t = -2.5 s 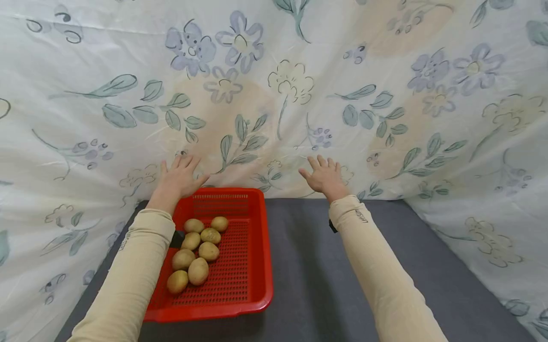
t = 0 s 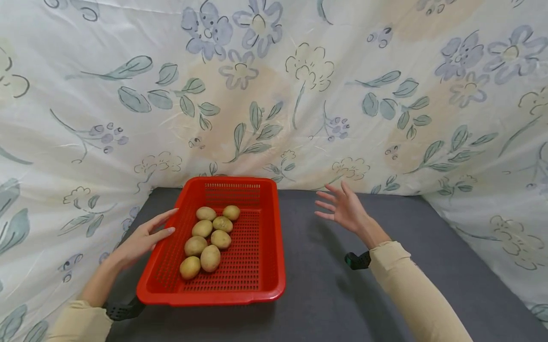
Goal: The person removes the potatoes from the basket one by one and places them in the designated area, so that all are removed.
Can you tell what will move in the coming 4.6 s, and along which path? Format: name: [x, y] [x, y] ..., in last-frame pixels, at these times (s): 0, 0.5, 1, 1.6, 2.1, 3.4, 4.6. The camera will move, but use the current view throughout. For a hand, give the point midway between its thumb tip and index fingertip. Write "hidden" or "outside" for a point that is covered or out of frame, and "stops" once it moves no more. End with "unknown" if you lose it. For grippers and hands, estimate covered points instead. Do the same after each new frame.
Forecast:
right hand: [335, 181] [320, 166] [301, 156] [277, 156] [257, 161] [242, 176] [241, 191]

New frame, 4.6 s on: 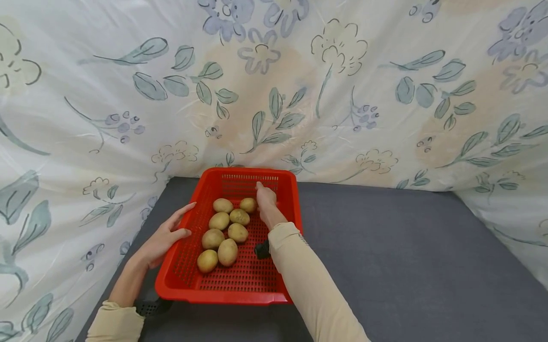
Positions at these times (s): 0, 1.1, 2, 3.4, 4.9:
small yellow potato: [247, 205] [246, 204] [249, 191] [302, 164] [324, 205]
right hand: [258, 185] [246, 201] [249, 186] [304, 157] [326, 200]

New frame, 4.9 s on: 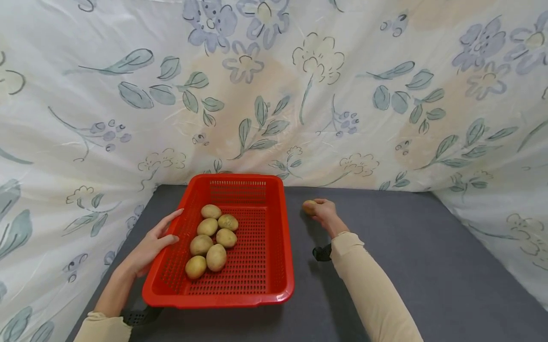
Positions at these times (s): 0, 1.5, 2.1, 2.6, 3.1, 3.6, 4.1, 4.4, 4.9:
right hand: [312, 202] [327, 199] [336, 186] [321, 161] [297, 156] [273, 161] [252, 171] [242, 178] [234, 183]

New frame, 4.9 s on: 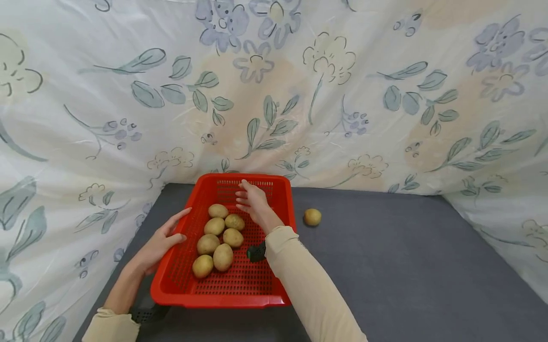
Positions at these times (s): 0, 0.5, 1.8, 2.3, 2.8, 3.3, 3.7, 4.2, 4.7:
yellow potato with dark spots: [235, 222] [235, 222] [233, 221] [233, 220] [236, 218] [238, 207] [242, 194] [260, 182] [283, 177]
right hand: [242, 183] [240, 191] [230, 221] [230, 220] [233, 217] [235, 203] [239, 189] [256, 173] [280, 168]

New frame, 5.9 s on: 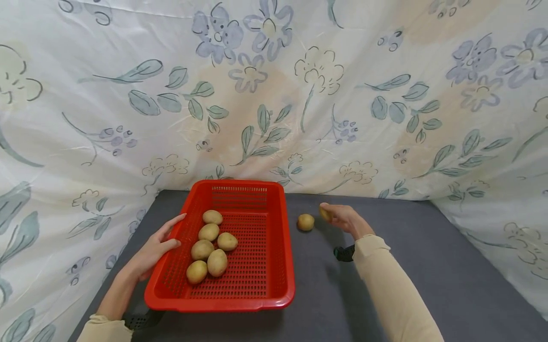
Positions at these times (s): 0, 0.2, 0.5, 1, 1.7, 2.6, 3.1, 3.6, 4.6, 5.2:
right hand: [325, 207] [326, 211] [325, 215] [324, 217] [324, 215] [344, 201] [330, 179] [302, 168] [244, 178] [226, 189]

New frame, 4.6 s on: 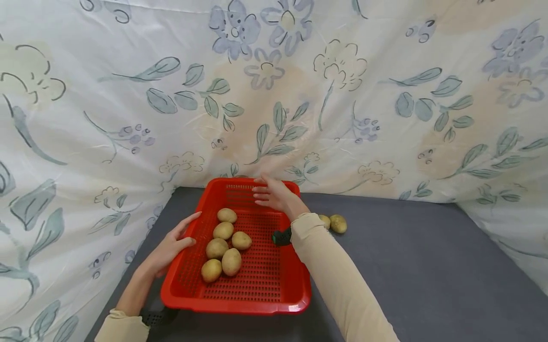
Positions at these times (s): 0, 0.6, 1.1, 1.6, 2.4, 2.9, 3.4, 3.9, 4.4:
right hand: [259, 178] [241, 188] [235, 192] [233, 197] [230, 201] [228, 203] [228, 206] [228, 211] [227, 214]

